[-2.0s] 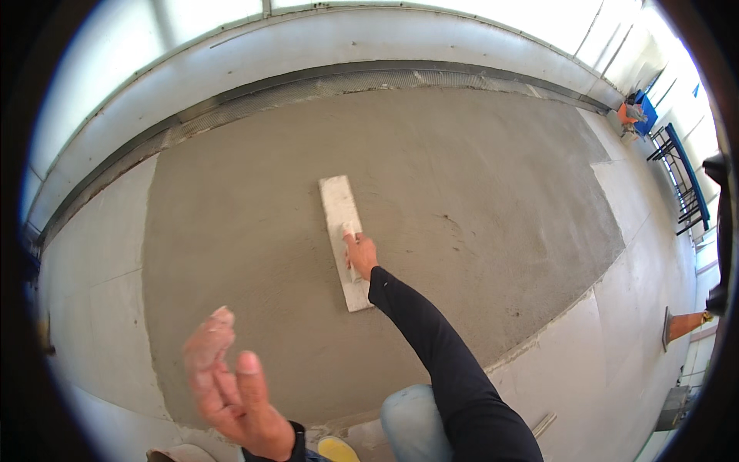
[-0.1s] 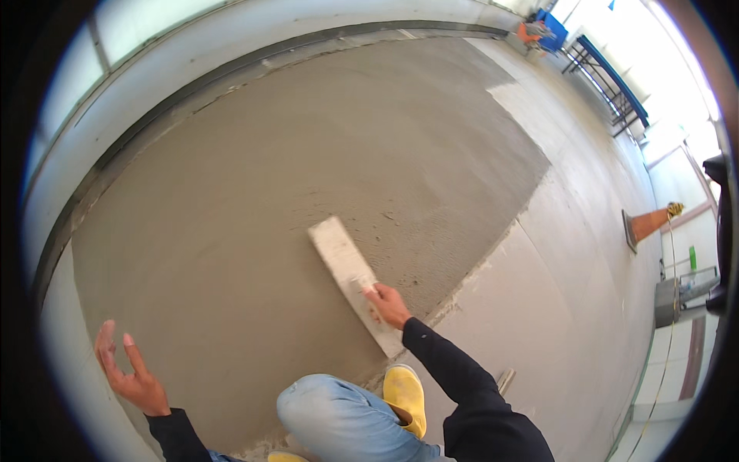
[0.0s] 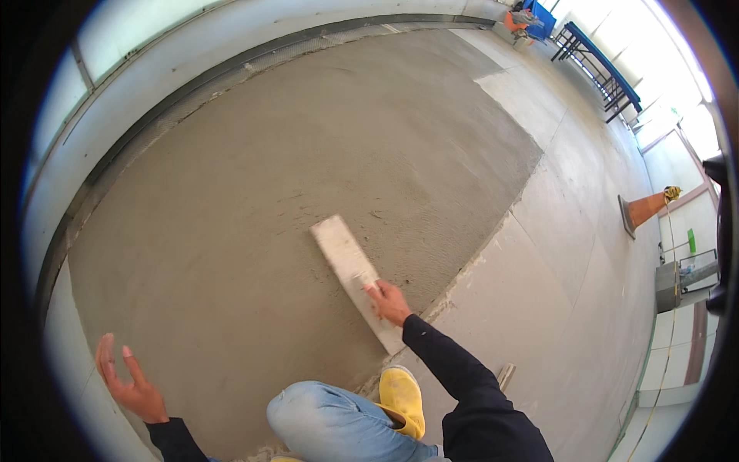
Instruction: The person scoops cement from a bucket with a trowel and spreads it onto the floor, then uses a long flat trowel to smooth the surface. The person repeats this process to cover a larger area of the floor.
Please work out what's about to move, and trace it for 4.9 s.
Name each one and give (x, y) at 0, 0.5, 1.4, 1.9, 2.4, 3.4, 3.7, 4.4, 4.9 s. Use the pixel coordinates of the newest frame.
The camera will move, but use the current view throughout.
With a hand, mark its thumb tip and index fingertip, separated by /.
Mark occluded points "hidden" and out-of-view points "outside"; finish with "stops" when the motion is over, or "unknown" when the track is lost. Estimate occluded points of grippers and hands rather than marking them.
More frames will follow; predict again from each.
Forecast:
long flat white float trowel: (359, 284) (429, 279) (347, 306) (308, 312) (310, 304) (183, 447) (185, 427) (205, 384) (209, 419)
left hand: (119, 351)/(108, 336) (119, 348)/(109, 332) outside/(106, 453) unknown
right hand: (371, 285)/(373, 290) (437, 276)/(430, 284) (379, 321)/(377, 309) (343, 316)/(344, 307) (338, 316)/(339, 304) (180, 449)/(187, 444) (182, 429)/(189, 427) (213, 396)/(223, 385) (212, 423)/(218, 409)

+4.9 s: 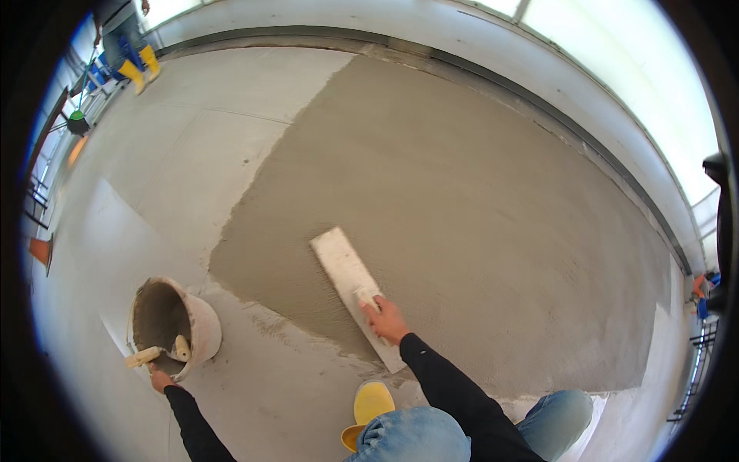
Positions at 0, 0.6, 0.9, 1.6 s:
long flat white float trowel: (358, 298) (461, 293) (412, 354) (550, 343)
cement bucket: (173, 328) (165, 326) (174, 330) (510, 398)
left hand: (149, 361)/(156, 367) (139, 361)/(143, 369) (163, 384)/(154, 389) (527, 323)/(528, 285)
right hand: (365, 305)/(373, 301) (475, 320)/(477, 313) (419, 368)/(416, 361) (554, 346)/(546, 349)

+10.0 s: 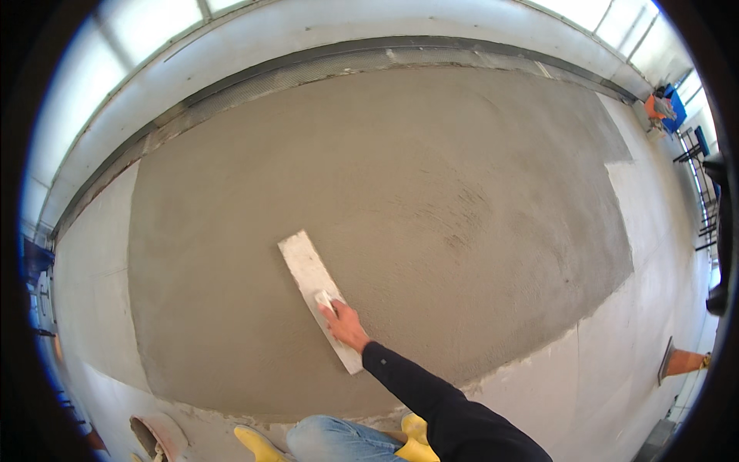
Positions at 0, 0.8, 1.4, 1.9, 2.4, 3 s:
long flat white float trowel: (321, 300) (506, 329) (311, 309) (531, 273) (603, 296) (488, 302)
cement bucket: (159, 439) (159, 439) (159, 439) (159, 439) (167, 438) (180, 456)
left hand: outside outside outside outside (180, 445)/(176, 439) outside
right hand: (326, 308)/(333, 314) (508, 327)/(503, 329) (310, 310)/(320, 304) (514, 240)/(513, 237) (588, 308)/(593, 297) (503, 331)/(509, 313)

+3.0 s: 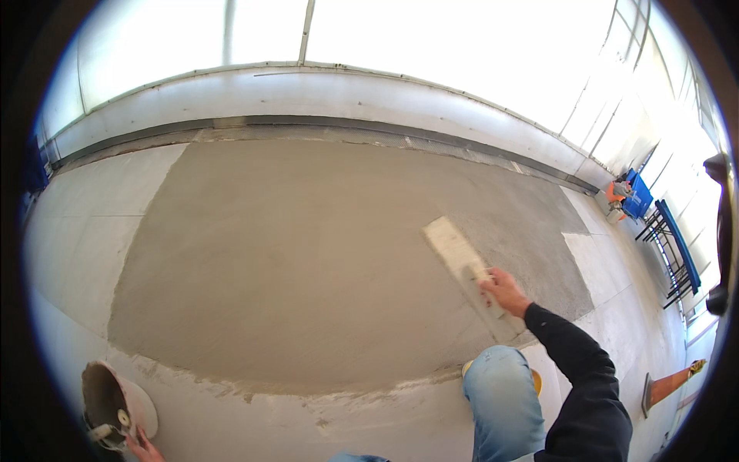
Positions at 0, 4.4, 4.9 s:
long flat white float trowel: (468, 266) (523, 296) (452, 251)
right hand: (480, 284)/(482, 278) (523, 298)/(525, 300) (430, 290)/(432, 282)

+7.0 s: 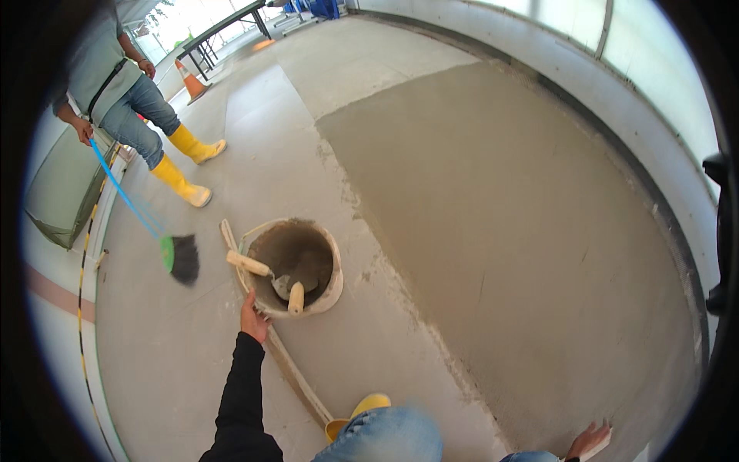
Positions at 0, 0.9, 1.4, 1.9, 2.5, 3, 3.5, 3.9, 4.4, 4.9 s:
long flat white float trowel: (595, 446) (590, 453) (586, 459) stops
cement bucket: (292, 268) (388, 330) (387, 330) (374, 327) (374, 327) (374, 327) (372, 328) (370, 325) stops
small wooden-handled trowel: (298, 291) (426, 335) (420, 333) (400, 327) (395, 333) (401, 366) (518, 400) (516, 397) (480, 437) (471, 416)
small wooden-handled trowel: (268, 273) (268, 273) (268, 273) (268, 273) (322, 331) (329, 311) (324, 306) (320, 305) (315, 299) (316, 297)
left hand: (255, 294)/(257, 290) (340, 345)/(338, 320) (345, 345)/(341, 318) (342, 285)/(321, 259) (313, 311)/(329, 313) (292, 295)/(297, 287) (316, 303)/(297, 281) (322, 304)/(307, 282) (320, 300)/(308, 280) (318, 298)/(306, 278)
right hand: (592, 424)/(606, 421) (442, 347)/(447, 337) (431, 351)/(434, 339) (417, 342)/(421, 334) (412, 350)/(418, 350) (427, 380)/(426, 364) (510, 431)/(519, 414) (495, 421)/(511, 412) (449, 434)/(456, 440) (451, 417)/(457, 421)

